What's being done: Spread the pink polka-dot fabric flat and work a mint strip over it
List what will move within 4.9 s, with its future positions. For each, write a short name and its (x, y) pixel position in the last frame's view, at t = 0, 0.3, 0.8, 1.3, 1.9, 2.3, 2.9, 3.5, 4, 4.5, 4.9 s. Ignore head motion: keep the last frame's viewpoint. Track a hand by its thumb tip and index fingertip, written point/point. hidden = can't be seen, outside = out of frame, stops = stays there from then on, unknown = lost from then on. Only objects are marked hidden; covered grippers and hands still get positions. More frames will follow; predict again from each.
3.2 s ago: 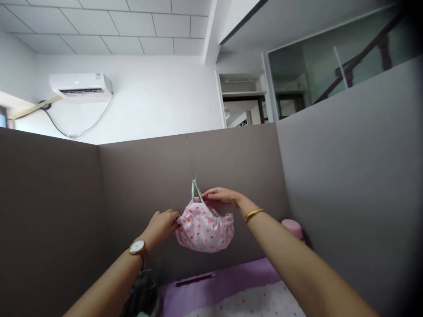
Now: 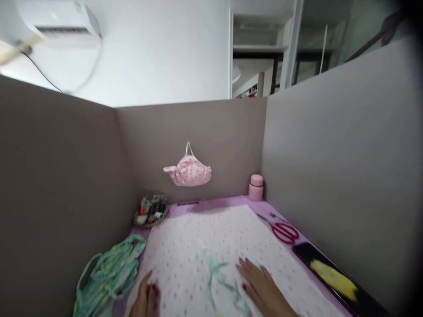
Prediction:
mint fabric strip: (221, 282) (221, 282) (221, 282) (221, 282) (221, 282) (221, 282) (227, 287) (212, 293) (204, 275) (220, 301) (236, 299)
left hand: (157, 283)/(155, 275) (182, 296)/(188, 300) outside/(236, 310) outside unknown
right hand: (243, 283)/(234, 265) (255, 278)/(246, 277) outside outside outside/(225, 314) outside (252, 290)/(246, 291) (220, 281)/(210, 278) (226, 227)/(218, 215) outside (253, 308)/outside

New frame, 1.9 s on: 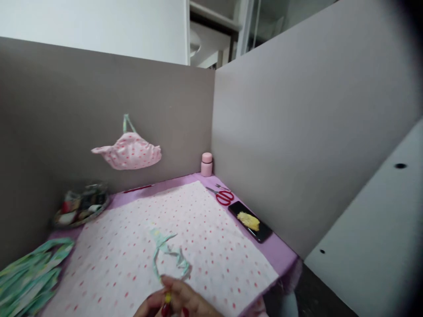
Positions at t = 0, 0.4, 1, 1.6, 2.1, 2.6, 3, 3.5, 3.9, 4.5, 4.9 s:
mint fabric strip: (169, 255) (169, 255) (171, 256) (152, 268) (146, 255) (161, 271) (177, 263) (127, 290) (128, 288) (140, 286) (147, 289)
right hand: outside/(160, 282) (196, 284)/(194, 284) (193, 250)/(189, 252) (164, 253)/(153, 255) (172, 204)/(165, 194) (167, 286)/(166, 290) (185, 266)/(184, 278) (217, 220)/(223, 226) (164, 275)/(158, 278) (200, 233)/(202, 240) (189, 252)/(186, 256)

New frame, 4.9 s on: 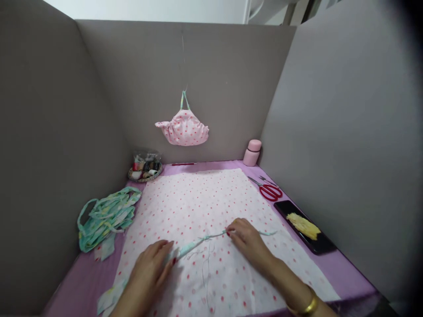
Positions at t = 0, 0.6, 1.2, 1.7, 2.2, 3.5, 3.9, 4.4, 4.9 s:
mint fabric strip: (192, 246) (200, 240) (203, 242) (201, 249) (205, 251) (204, 254) (192, 249) (192, 254) (193, 261)
sewing needle with white thread: hidden hidden hidden hidden (227, 224) (232, 236) (259, 219) (272, 228) (268, 240)
left hand: (172, 261)/(174, 246) (201, 242)/(200, 233) (203, 240)/(199, 251) (205, 247)/(202, 255) (204, 250)/(201, 258) (199, 256)/(200, 263) (188, 252)/(186, 257) (184, 256)/(181, 261) (191, 268)/(185, 274)
right hand: (231, 231)/(227, 233) (213, 240)/(211, 246) (217, 241)/(216, 246) (207, 245)/(203, 251) (235, 217)/(232, 223) (237, 232)/(235, 242) (266, 220)/(260, 217) (272, 228)/(269, 212) (270, 240)/(265, 222)

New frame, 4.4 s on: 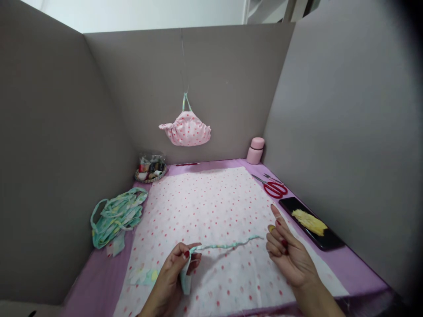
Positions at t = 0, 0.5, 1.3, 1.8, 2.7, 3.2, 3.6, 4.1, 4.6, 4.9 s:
mint fabric strip: (198, 249) (199, 255) (243, 235) (247, 236) (212, 258) (210, 256) (194, 250) (197, 254) (200, 250) (199, 249)
sewing needle with white thread: (276, 224) (273, 235) (266, 242) (264, 237) (277, 247) (292, 222) (250, 239) (198, 259) (222, 242) (261, 220)
left hand: (190, 250)/(188, 255) (197, 262)/(192, 268) (240, 242)/(246, 251) (241, 240)/(245, 243) (210, 266)/(209, 265) (201, 261)/(210, 254) (192, 252)/(198, 252) (200, 255)/(207, 260) (193, 251)/(198, 250) (190, 251)/(194, 249)
right hand: (276, 223)/(273, 208) (274, 235)/(269, 219) (268, 240)/(259, 222) (266, 238)/(257, 221) (277, 242)/(269, 235) (294, 227)/(290, 219) unknown

